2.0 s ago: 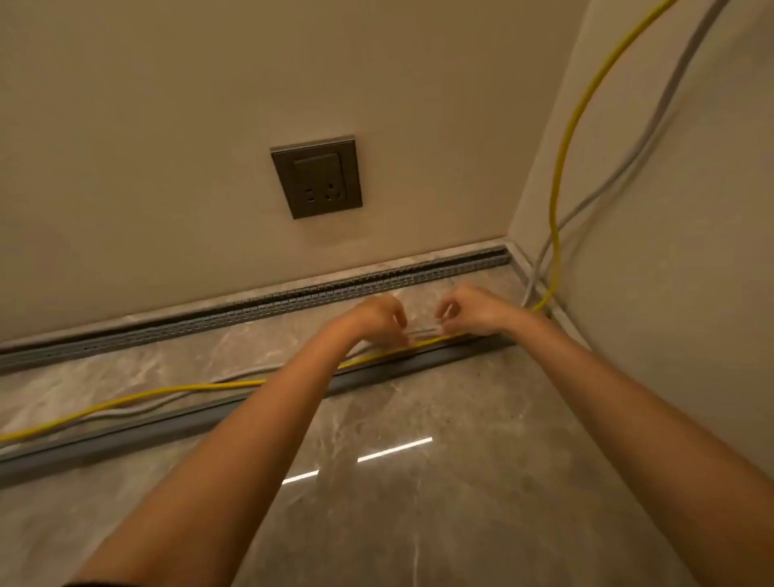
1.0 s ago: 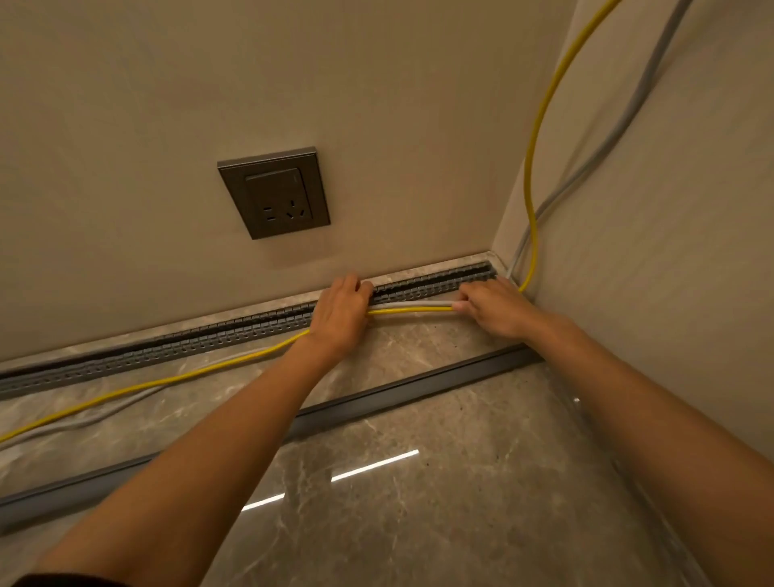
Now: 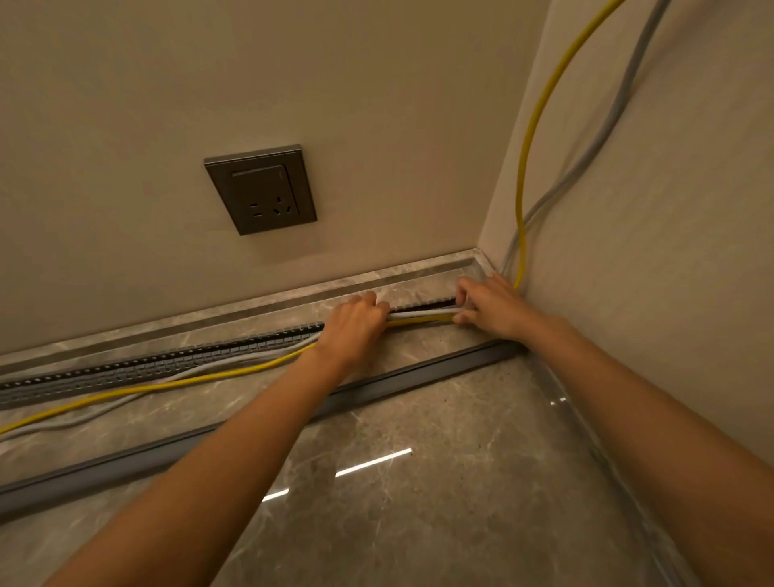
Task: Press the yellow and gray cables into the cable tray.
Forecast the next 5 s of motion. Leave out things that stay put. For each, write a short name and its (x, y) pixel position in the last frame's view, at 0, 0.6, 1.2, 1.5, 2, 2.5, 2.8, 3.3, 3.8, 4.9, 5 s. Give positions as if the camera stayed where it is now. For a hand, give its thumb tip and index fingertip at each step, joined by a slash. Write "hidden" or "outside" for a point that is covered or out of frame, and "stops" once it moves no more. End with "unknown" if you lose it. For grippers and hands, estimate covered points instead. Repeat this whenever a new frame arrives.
yellow and gray cables: (417, 317) (410, 304) (407, 312) (408, 313) (416, 315) (416, 317) (414, 317) (406, 318) (337, 328) (305, 330) (306, 330)
gray slotted cable tray: (212, 356) (212, 356) (214, 358) (217, 357) (216, 359) (215, 358) (207, 358) (199, 359) (157, 367) stops
left hand: (381, 314)/(380, 302) (362, 309)/(357, 310) (360, 319)/(349, 313) (353, 311)/(359, 304) (371, 314)/(374, 312) (378, 315)/(355, 300) (373, 315)/(355, 311) (366, 316)/(350, 314) (310, 335)/(297, 320) (260, 339)/(260, 336) (261, 338)/(260, 335)
right hand: (451, 314)/(459, 301) (461, 296)/(464, 297) (459, 299)/(460, 302) (460, 301)/(459, 305) (461, 305)/(462, 307) (464, 302)/(467, 311) (462, 299)/(466, 300) (465, 297)/(462, 297) (368, 322)/(361, 313) (344, 318)/(343, 317) (346, 317)/(343, 315)

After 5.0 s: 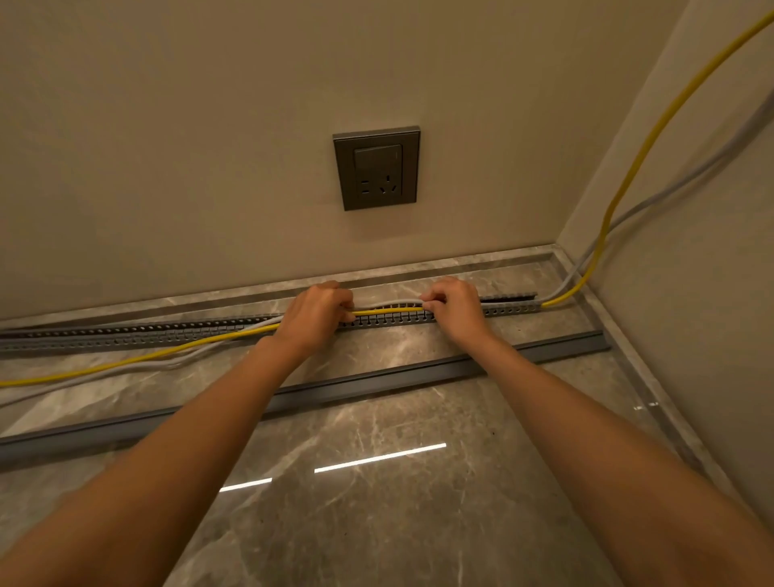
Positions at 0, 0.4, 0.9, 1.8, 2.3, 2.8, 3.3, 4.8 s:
yellow and gray cables: (389, 307) (394, 307) (399, 309) (410, 313) (415, 313) (419, 311) (413, 312) (308, 314)
left hand: (349, 310)/(347, 308) (360, 303)/(360, 299) (359, 308)/(363, 313) (383, 313)/(384, 305) (380, 312)/(385, 306) (393, 330)/(407, 305) (378, 321)/(385, 302) (278, 312)/(265, 313)
right hand: (427, 298)/(423, 297) (425, 305)/(421, 294) (443, 343)/(433, 326) (443, 314)/(429, 302) (451, 313)/(435, 303) (452, 317)/(437, 305) (448, 317)/(443, 309) (345, 306)/(344, 307)

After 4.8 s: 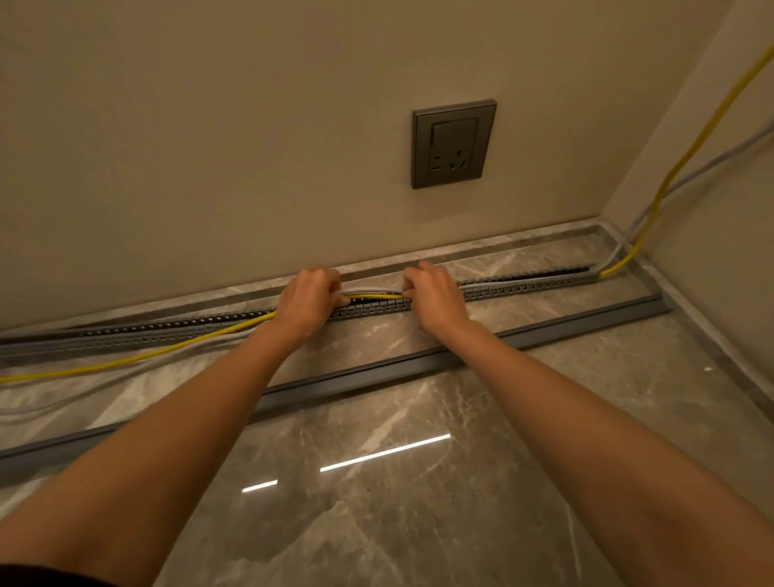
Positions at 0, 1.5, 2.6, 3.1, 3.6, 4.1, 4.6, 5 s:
yellow and gray cables: (375, 294) (382, 304) (357, 309) (258, 317) (245, 309) (250, 317) (249, 316) (254, 325)
left hand: (346, 294)/(332, 297) (354, 304)/(357, 298) (316, 316)/(326, 310) (209, 324)/(216, 321) (170, 313)/(189, 301) (214, 315)/(195, 326) (222, 328)/(201, 324) (210, 320)/(216, 320)
right hand: (412, 284)/(409, 286) (415, 300)/(404, 293) (403, 309)/(387, 298) (298, 316)/(290, 305) (296, 309)/(290, 303) (281, 311)/(288, 307) (279, 313)/(287, 309) (280, 314)/(290, 314)

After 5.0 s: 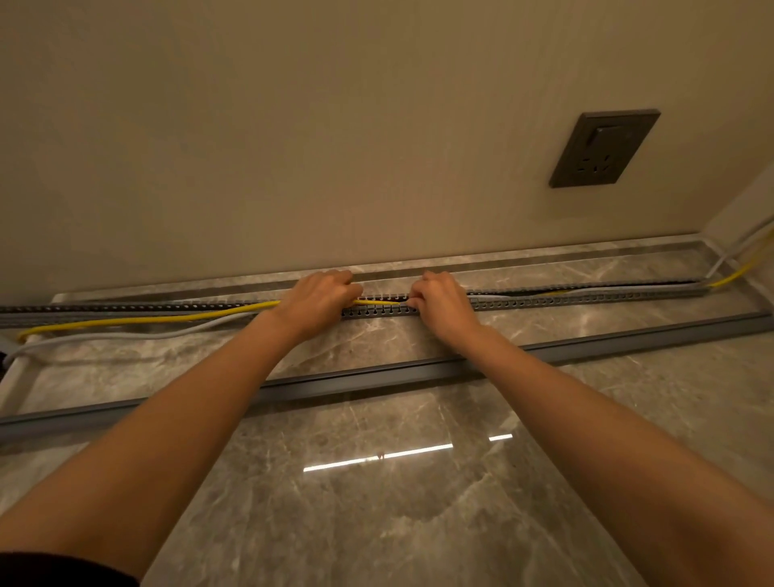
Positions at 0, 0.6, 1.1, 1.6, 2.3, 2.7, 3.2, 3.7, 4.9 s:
yellow and gray cables: (382, 303) (386, 304) (392, 305) (445, 301) (400, 304) (293, 304) (238, 309) (245, 306) (300, 316)
left hand: (346, 294)/(346, 294) (350, 301)/(349, 300) (358, 299)/(357, 295) (412, 303)/(414, 296) (347, 300)/(352, 297) (246, 304)/(245, 298) (213, 320)/(210, 309) (191, 309)/(206, 302) (255, 310)/(263, 304)
right hand: (409, 295)/(413, 296) (424, 298)/(414, 295) (429, 305)/(409, 294) (480, 301)/(470, 294) (453, 302)/(442, 294) (342, 308)/(332, 298) (268, 305)/(262, 299) (280, 308)/(269, 299) (341, 311)/(337, 304)

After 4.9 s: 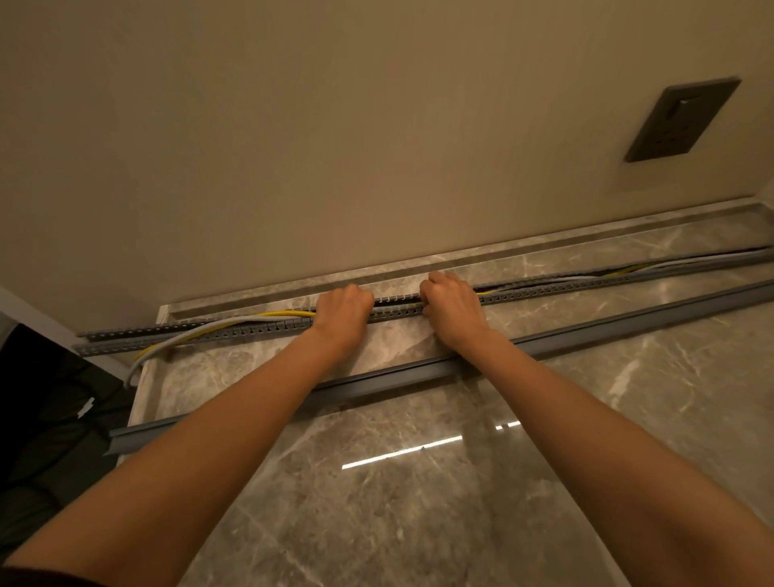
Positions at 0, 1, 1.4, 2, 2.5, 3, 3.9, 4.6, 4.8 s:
yellow and gray cables: (397, 306) (446, 301) (422, 302) (276, 315) (219, 323) (250, 319) (228, 325) stops
gray slotted cable tray: (447, 301) (447, 301) (447, 301) (447, 301) (447, 301) (418, 305) (396, 310) (379, 312) (377, 312)
left hand: (356, 304)/(359, 298) (418, 296)/(421, 298) (382, 301)/(391, 299) (254, 318)/(250, 312) (197, 330)/(210, 319) (99, 319)/(102, 325) (98, 348)/(90, 379) (94, 331)/(89, 352) (99, 323)/(72, 362)
right hand: (436, 298)/(428, 292) (483, 306)/(474, 305) (469, 312)/(456, 307) (303, 312)/(296, 305) (234, 321)/(231, 315) (175, 337)/(161, 316) (167, 339)/(154, 340) (170, 333)/(153, 323) (168, 326)/(161, 324)

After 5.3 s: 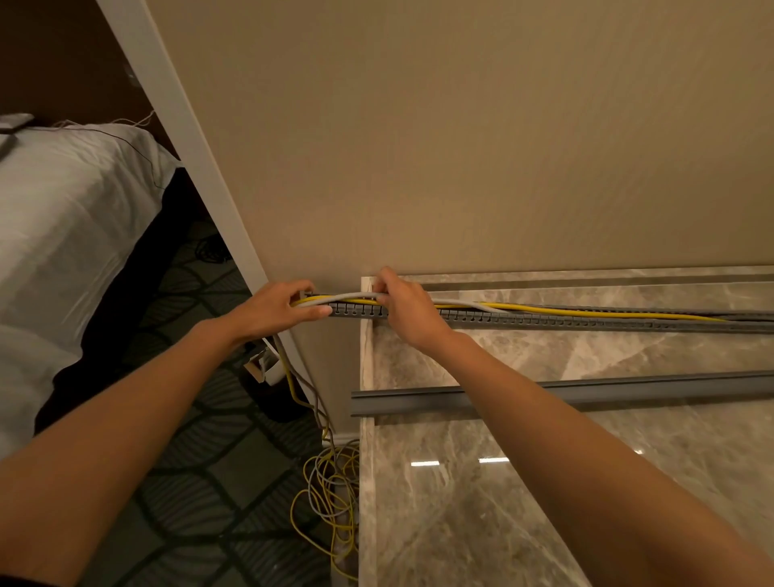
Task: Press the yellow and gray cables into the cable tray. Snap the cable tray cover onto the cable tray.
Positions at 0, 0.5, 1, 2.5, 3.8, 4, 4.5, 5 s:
yellow and gray cables: (447, 304) (450, 305) (470, 302) (497, 309) (596, 307) stops
long gray cable tray cover: (599, 392) (599, 392) (599, 392) (599, 392) (610, 359) (602, 348) (640, 353) (635, 334)
left hand: (332, 308)/(321, 305) (321, 285)/(328, 305) (360, 290)/(363, 283) (513, 316)/(509, 311) outside/(764, 354) outside outside outside
right hand: (383, 295)/(377, 296) (385, 296)/(380, 301) (412, 315)/(395, 289) (602, 334)/(581, 308) outside outside outside outside

